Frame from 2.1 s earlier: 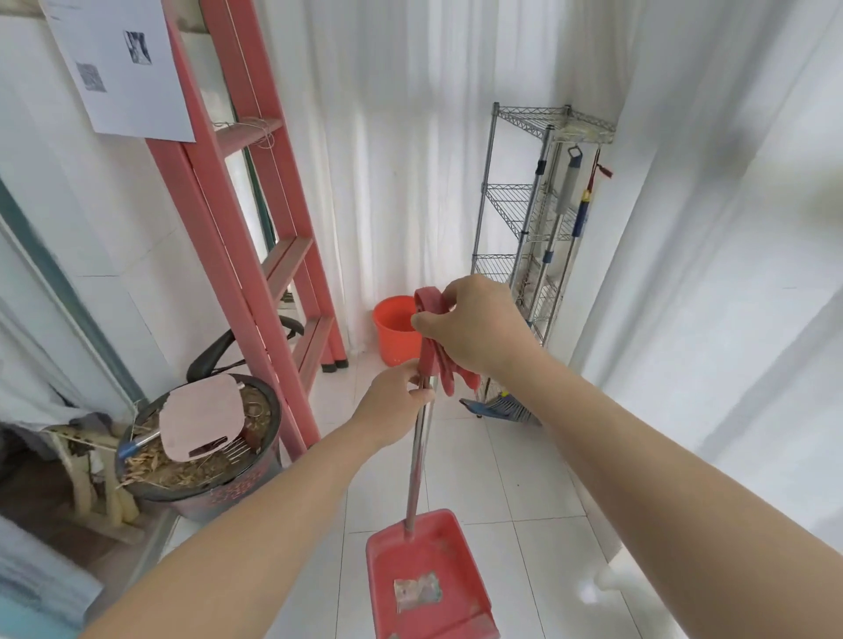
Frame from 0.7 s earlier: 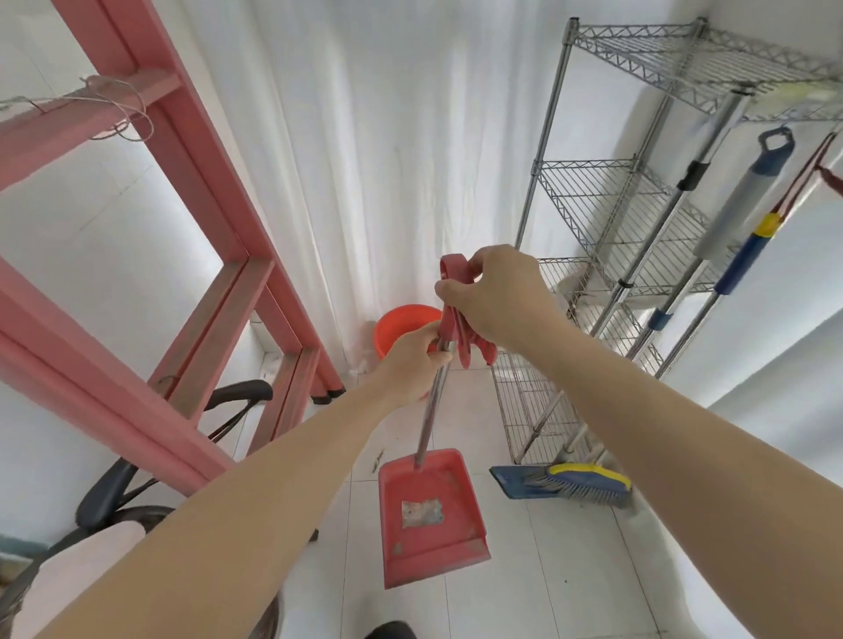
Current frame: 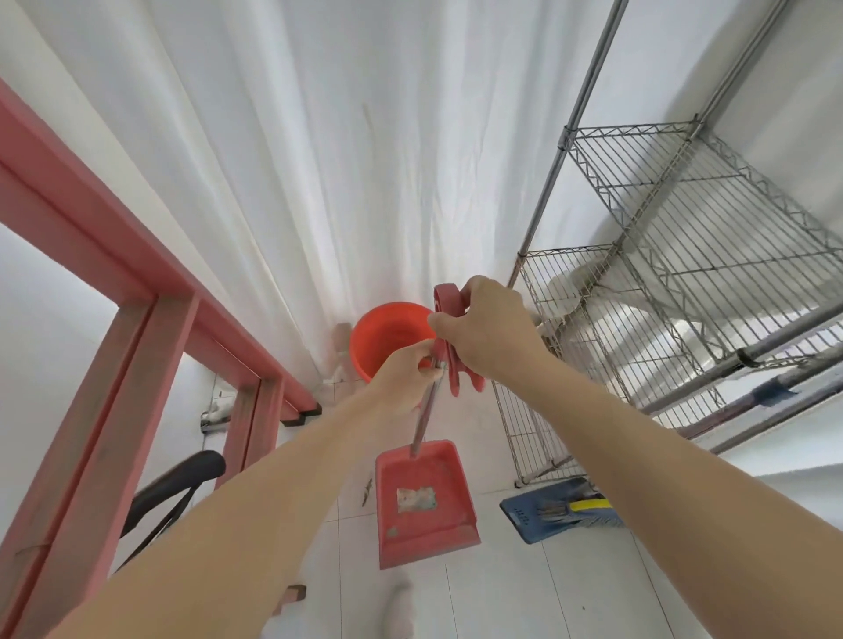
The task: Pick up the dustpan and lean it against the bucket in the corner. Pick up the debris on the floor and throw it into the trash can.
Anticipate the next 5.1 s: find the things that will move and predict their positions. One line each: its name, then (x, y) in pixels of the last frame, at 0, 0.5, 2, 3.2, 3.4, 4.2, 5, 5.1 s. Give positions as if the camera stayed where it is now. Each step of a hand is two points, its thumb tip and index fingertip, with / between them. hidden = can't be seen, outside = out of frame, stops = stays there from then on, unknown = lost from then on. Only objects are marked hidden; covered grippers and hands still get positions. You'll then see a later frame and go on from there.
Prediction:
red long-handled dustpan: (424, 497) (414, 455) (421, 463) (421, 463) (421, 463) hidden hidden hidden
left hand: (433, 365)/(455, 357) (410, 318)/(425, 313) (405, 207)/(412, 185) unknown
right hand: (434, 310)/(449, 309) (402, 267)/(418, 266) (453, 141)/(457, 130) unknown

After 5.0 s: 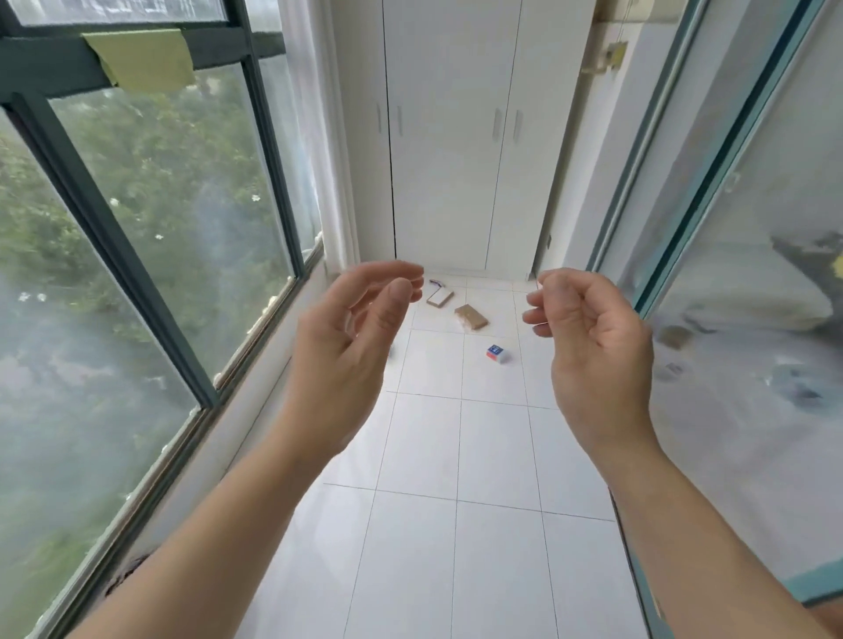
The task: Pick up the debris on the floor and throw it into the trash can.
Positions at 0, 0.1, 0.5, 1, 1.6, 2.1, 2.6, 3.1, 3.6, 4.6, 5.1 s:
small white container with blue and red label: (497, 353) (497, 353) (497, 353) (497, 353) (497, 353) (497, 353) (497, 353) (497, 353) (495, 353) (434, 314) (426, 323)
left hand: (408, 282)/(425, 270) (417, 231)/(430, 225) (463, 177)/(473, 177) (506, 144)/(513, 142) (475, 126)/(481, 124) (470, 130)/(475, 129) (477, 153)/(481, 153) (467, 221)/(469, 220) (472, 284)/(473, 285) (397, 325)/(388, 323) (390, 343)/(379, 341)
right hand: (554, 273)/(536, 284) (536, 225)/(524, 237) (542, 185)/(533, 187) (565, 147)/(560, 149) (513, 129)/(510, 130) (496, 133)/(496, 134) (497, 160)/(497, 162) (484, 231)/(486, 232) (484, 331)/(491, 328) (430, 303)/(431, 294) (421, 312)/(421, 302)

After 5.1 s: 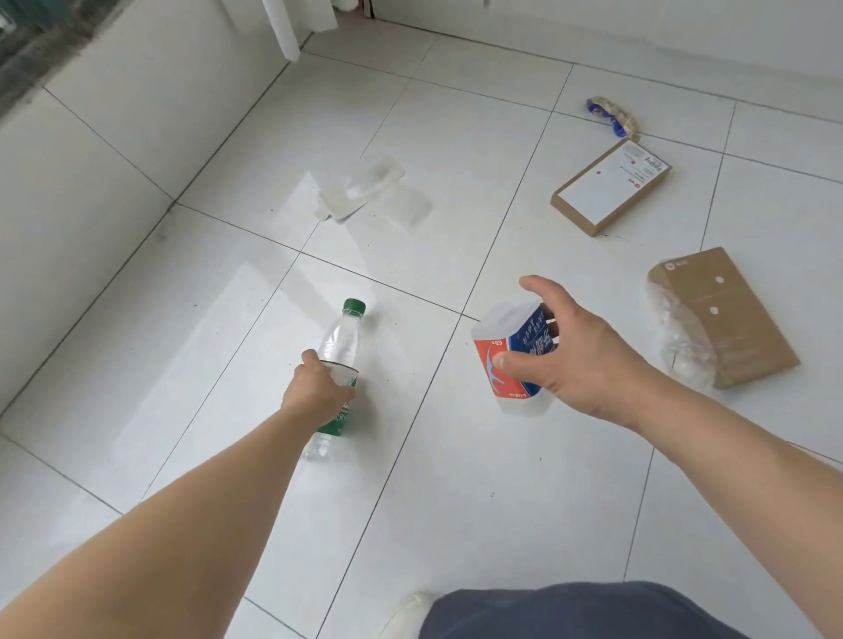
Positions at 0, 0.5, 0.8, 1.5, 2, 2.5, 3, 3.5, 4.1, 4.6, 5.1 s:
small white container with blue and red label: (516, 356) (546, 253) hidden hidden hidden hidden hidden hidden hidden hidden hidden
clear plastic bottle with green cap: (336, 375) (281, 185) hidden hidden hidden hidden hidden hidden hidden hidden hidden
left hand: (352, 391)/(317, 368) (368, 295)/(303, 224) unknown
right hand: (496, 352)/(517, 272) (528, 224)/(584, 109) unknown

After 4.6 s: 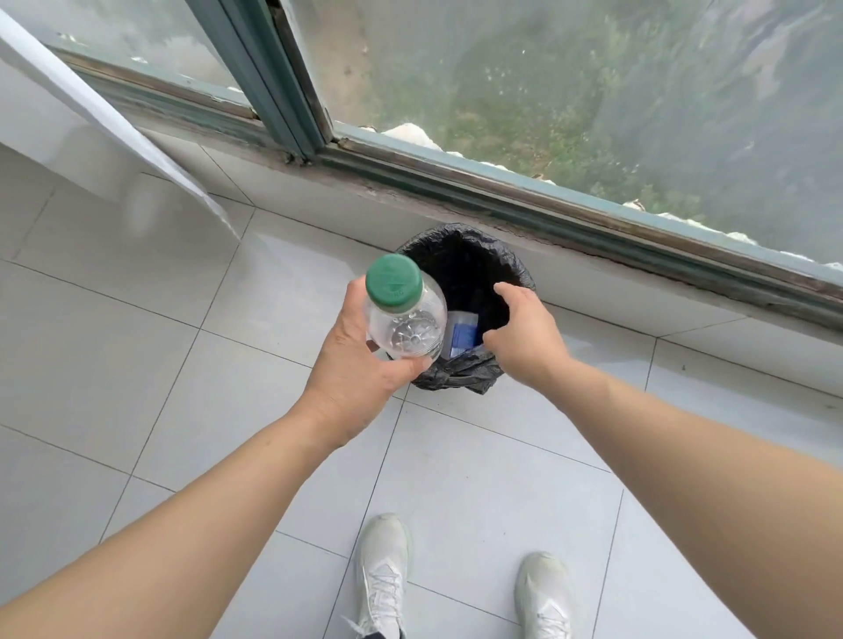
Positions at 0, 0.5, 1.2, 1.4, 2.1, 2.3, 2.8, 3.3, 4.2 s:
clear plastic bottle with green cap: (404, 316) (438, 309) (472, 339) stops
gray trash can with black liner: (464, 308) (464, 308) (464, 308) (464, 308) (452, 313) (460, 320) (554, 235) hidden hidden
left hand: (428, 362)/(405, 290) (451, 345)/(438, 283) (411, 346)/(401, 321) (405, 353)/(368, 335) (405, 360)/(402, 337) (409, 353)/(406, 332) (448, 281)/(417, 230) unknown
right hand: (499, 329)/(499, 279) (522, 324)/(504, 304) (505, 327)/(492, 321) (493, 338)/(490, 351) (511, 355)/(521, 336) (529, 360)/(534, 337) (804, 319)/(793, 256) unknown

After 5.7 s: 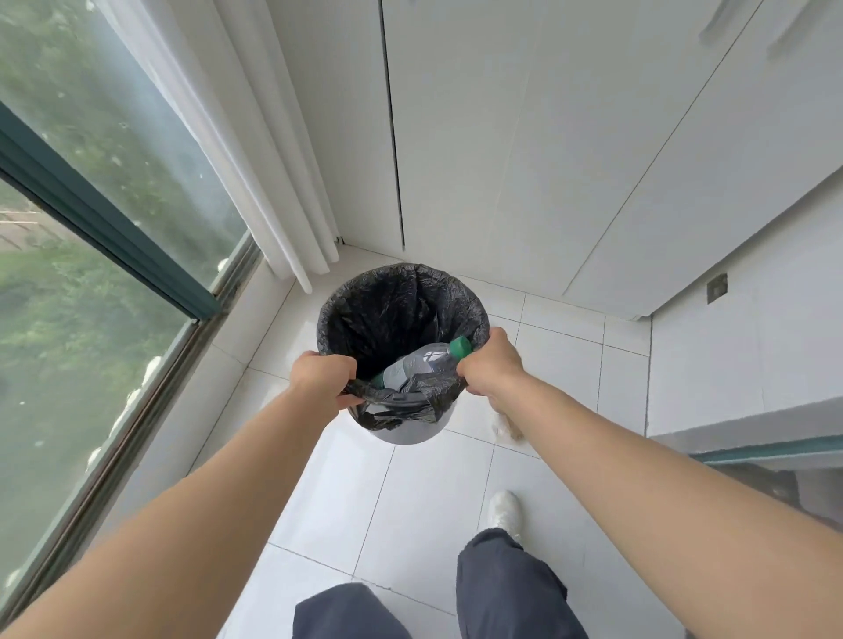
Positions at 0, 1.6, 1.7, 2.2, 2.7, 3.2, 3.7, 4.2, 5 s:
gray trash can with black liner: (403, 350) (396, 315) (396, 314) (405, 305) stops
plain brown cardboard box: (511, 427) (511, 427) (511, 427) (511, 427) (512, 407) (509, 401) (473, 292) (406, 288) (405, 293)
left hand: (353, 377)/(342, 362) (390, 330)/(387, 333) (393, 323)/(389, 330) (412, 330)/(404, 331) (471, 364)/(469, 361) (470, 370)/(468, 367) (437, 324)/(440, 321) (377, 335)/(381, 332) (364, 361)/(361, 356)
right hand: (465, 365)/(481, 339) (450, 342)/(451, 332) (454, 345)/(453, 338) (462, 350)/(460, 346) (496, 397)/(510, 381) (495, 395)/(515, 367) (470, 296)/(503, 265) (401, 298)/(420, 268) (396, 345)/(400, 348)

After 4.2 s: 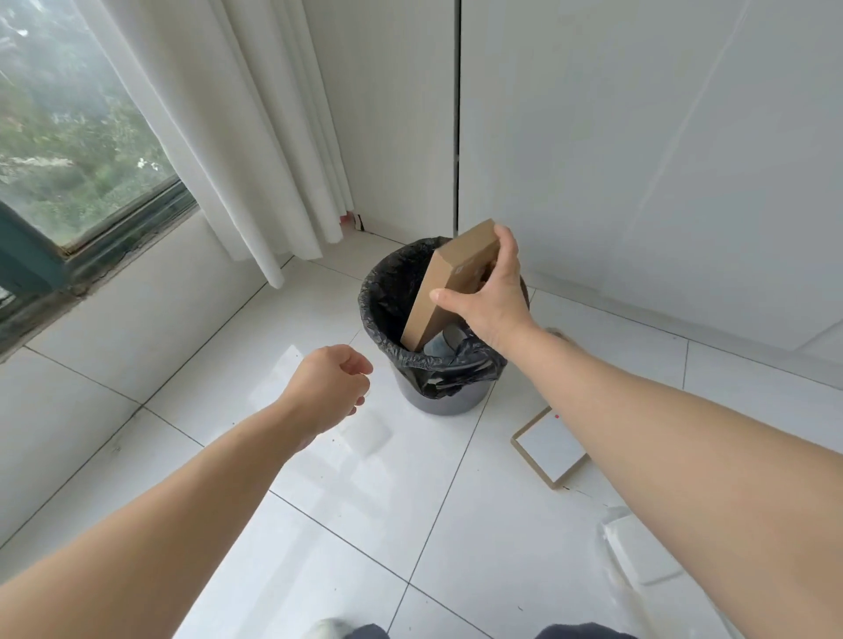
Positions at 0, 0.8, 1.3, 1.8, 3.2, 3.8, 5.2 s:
plain brown cardboard box: (449, 283) (447, 301) stops
white blister pack with peeled clear film: (340, 428) (340, 428) (320, 407) (313, 352) (449, 318) (436, 330) (436, 330)
long white molded packaging tray: (655, 569) (655, 569) (655, 569) (655, 569) (655, 569) (655, 569) (708, 327)
left hand: (356, 377)/(369, 371) (341, 432)/(339, 419) (352, 433)/(376, 423) (268, 272)/(286, 267) (418, 304)/(430, 286) (538, 329)/(559, 329) (544, 424)/(561, 425)
right hand: (432, 291)/(488, 223) (402, 410)/(413, 420) (415, 437)/(419, 439) (390, 349)/(387, 357) (546, 335)/(535, 338) (645, 376)/(631, 373) (691, 314)/(830, 267)

